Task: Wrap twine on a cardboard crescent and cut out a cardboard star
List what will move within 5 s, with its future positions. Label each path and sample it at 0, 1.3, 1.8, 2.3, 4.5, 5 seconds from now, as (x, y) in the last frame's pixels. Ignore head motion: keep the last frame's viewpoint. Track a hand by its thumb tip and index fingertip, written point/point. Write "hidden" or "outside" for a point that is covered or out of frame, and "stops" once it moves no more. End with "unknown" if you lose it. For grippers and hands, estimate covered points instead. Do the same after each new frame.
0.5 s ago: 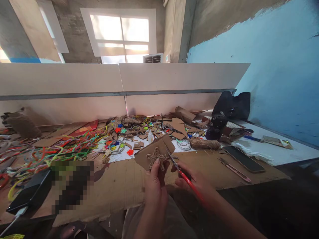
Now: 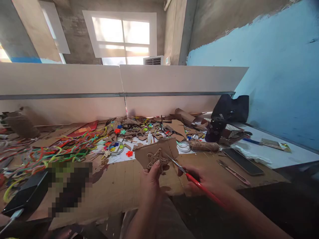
red and yellow handled scissors: (189, 177) (190, 178) (188, 178) (187, 179) (193, 182) (196, 177)
brown cardboard piece: (157, 153) (161, 156) (161, 158) (163, 159) (149, 155) (159, 156)
twine star: (158, 159) (159, 160) (159, 162) (160, 164) (149, 160) (159, 162)
left hand: (161, 160)/(160, 161) (163, 162)/(162, 163) (163, 164)/(163, 166) (166, 166)/(164, 168) (154, 161)/(150, 161) (162, 162)/(160, 165)
right hand: (180, 185)/(179, 178) (181, 186)/(182, 183) (180, 187)/(180, 182) (177, 186)/(180, 182) (187, 192)/(183, 181) unknown

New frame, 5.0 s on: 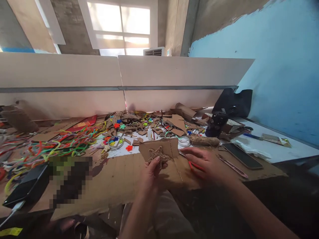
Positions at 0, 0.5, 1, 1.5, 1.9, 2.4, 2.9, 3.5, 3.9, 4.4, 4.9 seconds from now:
red and yellow handled scissors: (196, 171) (201, 165) stops
brown cardboard piece: (159, 151) (164, 154) (170, 155) (165, 158) (166, 157) (167, 158) (165, 160) (165, 159) (166, 157) (168, 164) (171, 162)
twine star: (159, 156) (162, 158) (167, 156) (163, 158) (163, 158) (165, 158) (164, 160) (164, 160) (165, 160) (169, 170) (172, 170)
left hand: (161, 157)/(159, 159) (168, 158)/(165, 158) (161, 159)/(164, 162) (169, 166)/(162, 163) (168, 167)/(162, 163) (168, 167)/(162, 163) (159, 158)/(159, 163) (163, 161)/(160, 160) (164, 160)/(161, 159) (161, 159)/(157, 153) (178, 174)/(173, 167)

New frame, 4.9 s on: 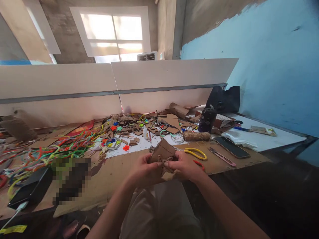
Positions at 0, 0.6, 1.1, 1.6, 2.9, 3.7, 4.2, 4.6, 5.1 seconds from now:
red and yellow handled scissors: (192, 156) (192, 156) (192, 156) (187, 155) (198, 175) (191, 178) (189, 180) (188, 182) (192, 174)
brown cardboard piece: (162, 155) (162, 153) (157, 152) (154, 153) (159, 157) (162, 162) (165, 162) (164, 163) (158, 159)
twine star: (163, 162) (164, 160) (162, 161) (158, 163) (161, 168) (163, 173) (166, 173) (166, 174) (161, 168)
left hand: (166, 163)/(164, 160) (165, 162)/(163, 157) (161, 162)/(159, 156) (157, 163)/(155, 158) (160, 168)/(157, 165) (162, 173)/(160, 170) (164, 174)/(163, 171) (164, 175)/(163, 172) (160, 168)/(159, 163)
right hand: (164, 165)/(161, 160) (164, 164)/(163, 159) (178, 152)/(175, 151) (193, 161)/(186, 152) (197, 187)/(185, 166) (191, 189)/(178, 171) unknown

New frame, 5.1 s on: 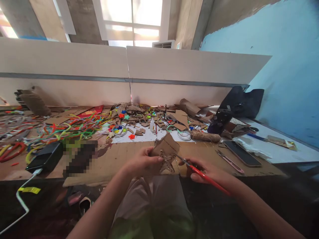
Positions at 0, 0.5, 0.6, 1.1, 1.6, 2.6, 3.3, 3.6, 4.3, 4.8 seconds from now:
red and yellow handled scissors: (197, 172) (191, 153) (197, 155) stops
brown cardboard piece: (165, 151) (164, 146) (166, 145) (167, 147) (162, 142) (160, 142) (161, 142) (162, 142) (154, 140) (155, 142)
twine star: (167, 161) (168, 155) (171, 154) (172, 155) (166, 148) (165, 147) (166, 146) (166, 147) (174, 146) (160, 143)
left hand: (166, 160)/(164, 155) (167, 155)/(166, 150) (170, 156)/(167, 149) (171, 153)/(168, 148) (169, 145)/(166, 141) (165, 143)/(162, 140) (165, 144)/(162, 140) (164, 143)/(164, 141) (156, 140)/(154, 139) (157, 143)/(156, 138)
right hand: (189, 175)/(179, 161) (186, 152)/(182, 146) (180, 154)/(175, 147) (175, 146)/(174, 149) (167, 144)/(167, 143) (227, 62)/(216, 63) (169, 142)/(168, 141) (169, 143)/(168, 144) (178, 138)/(178, 137) (164, 139)/(162, 136)

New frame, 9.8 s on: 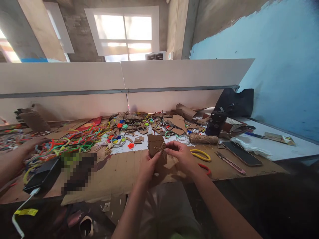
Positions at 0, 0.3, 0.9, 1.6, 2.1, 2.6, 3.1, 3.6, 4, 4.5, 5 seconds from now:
red and yellow handled scissors: (195, 159) (195, 159) (195, 159) (195, 159) (195, 159) (190, 156) (198, 163) (195, 176) stops
twine star: (161, 151) (162, 151) (162, 152) (163, 152) (162, 152) (160, 152) (164, 153) (167, 156) stops
left hand: (163, 152)/(161, 148) (164, 153)/(162, 149) (164, 153)/(163, 149) (166, 155)/(163, 150) (163, 152)/(163, 148) (161, 151)/(159, 148) (165, 151)/(164, 149) (169, 155)/(166, 152) stops
right hand: (164, 150)/(165, 148) (164, 150)/(165, 149) (165, 150)/(166, 150) (166, 150)/(167, 150) (179, 146)/(174, 143) (194, 161)/(189, 152) (199, 168)/(188, 156) (192, 186)/(180, 166) (191, 187)/(181, 166) (189, 188)/(182, 168) (189, 185)/(182, 169)

